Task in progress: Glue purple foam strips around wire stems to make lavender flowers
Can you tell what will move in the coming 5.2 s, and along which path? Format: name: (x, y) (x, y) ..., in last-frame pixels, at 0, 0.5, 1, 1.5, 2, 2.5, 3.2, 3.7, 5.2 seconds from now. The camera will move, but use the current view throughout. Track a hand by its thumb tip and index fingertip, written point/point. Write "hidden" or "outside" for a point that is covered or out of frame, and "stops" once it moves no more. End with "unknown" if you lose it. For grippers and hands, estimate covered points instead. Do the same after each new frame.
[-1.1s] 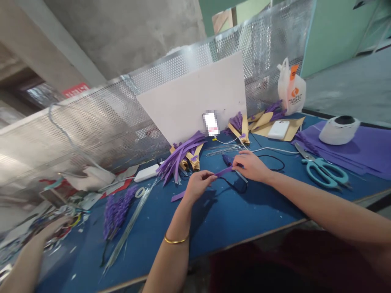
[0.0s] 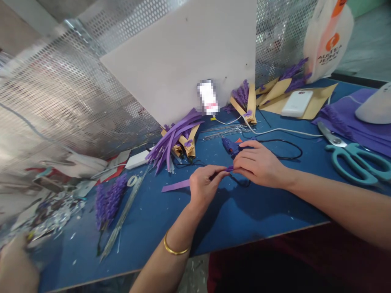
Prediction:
purple foam strip: (205, 178) (204, 180) (205, 180) (205, 181) (204, 181) (205, 179) (208, 177) (213, 172) (219, 165)
left hand: (228, 172)/(228, 169) (228, 173)/(231, 172) (227, 171)/(229, 172) (229, 171)/(229, 175) (230, 173)/(233, 174) (226, 170)/(229, 172) (222, 168)/(224, 172) (222, 168)/(222, 173) (220, 168)/(219, 173)
right hand: (235, 169)/(235, 171) (235, 169)/(237, 172) (236, 166)/(239, 169) (236, 167)/(239, 170) (234, 171)/(237, 174) (237, 162)/(242, 165) (243, 151)/(246, 155) (247, 144)/(250, 149) (263, 127)/(265, 129)

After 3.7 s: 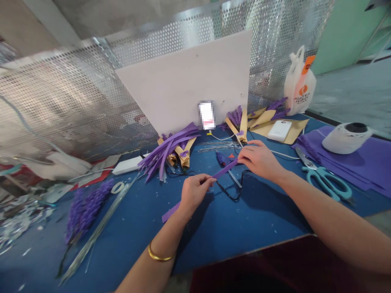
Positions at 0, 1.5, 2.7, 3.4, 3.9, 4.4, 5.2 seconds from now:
purple foam strip: (206, 183) (213, 177) (226, 158) (228, 152) (223, 150) (218, 145) (203, 167)
left hand: (215, 179)/(215, 185) (213, 179)/(211, 184) (202, 173)/(198, 178) (193, 167)/(190, 170) (185, 163)/(185, 166) (177, 162)/(176, 163) (185, 163)/(186, 162)
right hand: (238, 160)/(241, 164) (252, 146)/(254, 148) (269, 137)/(271, 137) (272, 135)/(273, 136) (266, 137)/(269, 138) (259, 141)/(262, 142) (246, 158)/(250, 158)

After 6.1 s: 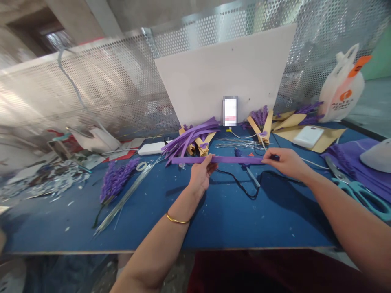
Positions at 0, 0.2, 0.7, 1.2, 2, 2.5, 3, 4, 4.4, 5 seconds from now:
purple foam strip: (218, 160) (222, 157) (225, 156) (223, 158) (216, 166) (212, 163) (223, 154) (213, 156) (221, 157) (222, 158)
left hand: (211, 154)/(212, 156) (201, 152)/(204, 154) (180, 152)/(196, 151) (192, 148)/(202, 149) (238, 168)/(237, 169) (227, 160)/(227, 162) (193, 150)/(193, 153) (225, 160)/(225, 164) (228, 160)/(229, 160) (226, 161)/(229, 164)
right hand: (263, 161)/(266, 162) (266, 157)/(270, 160) (269, 156)/(272, 158) (266, 157)/(270, 160) (247, 173)/(250, 174) (256, 165)/(257, 167) (267, 156)/(270, 158) (245, 174)/(244, 172) (244, 183)/(236, 175) (247, 185)/(237, 178)

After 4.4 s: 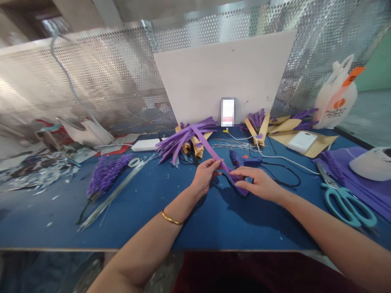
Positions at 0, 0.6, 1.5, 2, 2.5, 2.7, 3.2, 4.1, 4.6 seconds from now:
purple foam strip: (215, 157) (215, 158) (211, 155) (205, 153) stops
blue hot glue gun: (238, 160) (238, 160) (238, 159) (248, 146) (233, 167) stops
left hand: (222, 161)/(223, 161) (220, 161)/(222, 164) (215, 159)/(219, 163) (211, 157)/(213, 160) stops
right hand: (236, 185)/(228, 176) (238, 186)/(229, 179) (253, 165)/(242, 158) (241, 153)/(242, 154) (227, 173)/(231, 174) (226, 176)/(231, 177) (227, 178)/(232, 177) stops

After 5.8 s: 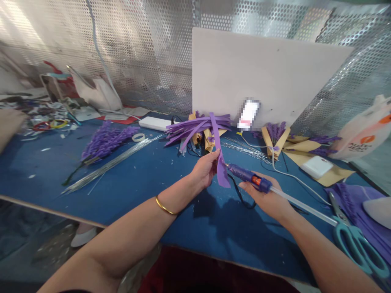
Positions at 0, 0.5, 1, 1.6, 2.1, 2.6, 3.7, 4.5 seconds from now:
purple foam strip: (218, 147) (216, 147) (215, 146) (216, 147) (216, 146) (223, 150) (223, 152) (217, 158)
blue hot glue gun: (249, 177) (250, 178) (250, 180) (247, 181) (249, 171) (252, 167) (257, 167) (257, 167)
left hand: (221, 150)/(223, 155) (219, 148)/(218, 154) (218, 146)/(219, 151) (219, 147)/(218, 152) (220, 147)/(219, 153) (229, 154)/(225, 157) (239, 164)/(235, 160) (234, 166)/(236, 162)
right hand: (240, 185)/(247, 188) (240, 185)/(247, 188) (239, 186)/(246, 190) (237, 187)/(246, 190) (241, 178)/(252, 179) (257, 169)/(255, 160) (266, 164)/(264, 163) (272, 163)/(268, 164)

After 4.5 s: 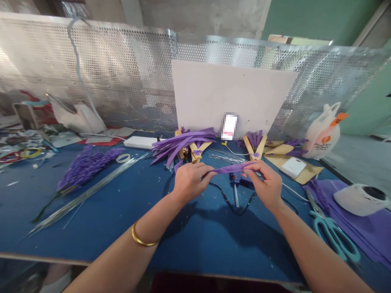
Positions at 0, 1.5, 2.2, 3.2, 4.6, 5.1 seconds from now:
purple foam strip: (200, 171) (201, 178) (200, 181) (199, 184) (204, 177) (206, 182)
left hand: (216, 177)/(217, 172) (223, 181)/(224, 183) (225, 182)/(227, 181) (226, 182)/(227, 186) (218, 171)/(222, 172) (213, 166)/(216, 167)
right hand: (248, 170)/(245, 171) (238, 176)/(240, 178) (235, 179)/(237, 182) (231, 183)/(234, 185) (245, 171)/(245, 173) (245, 171)/(245, 174)

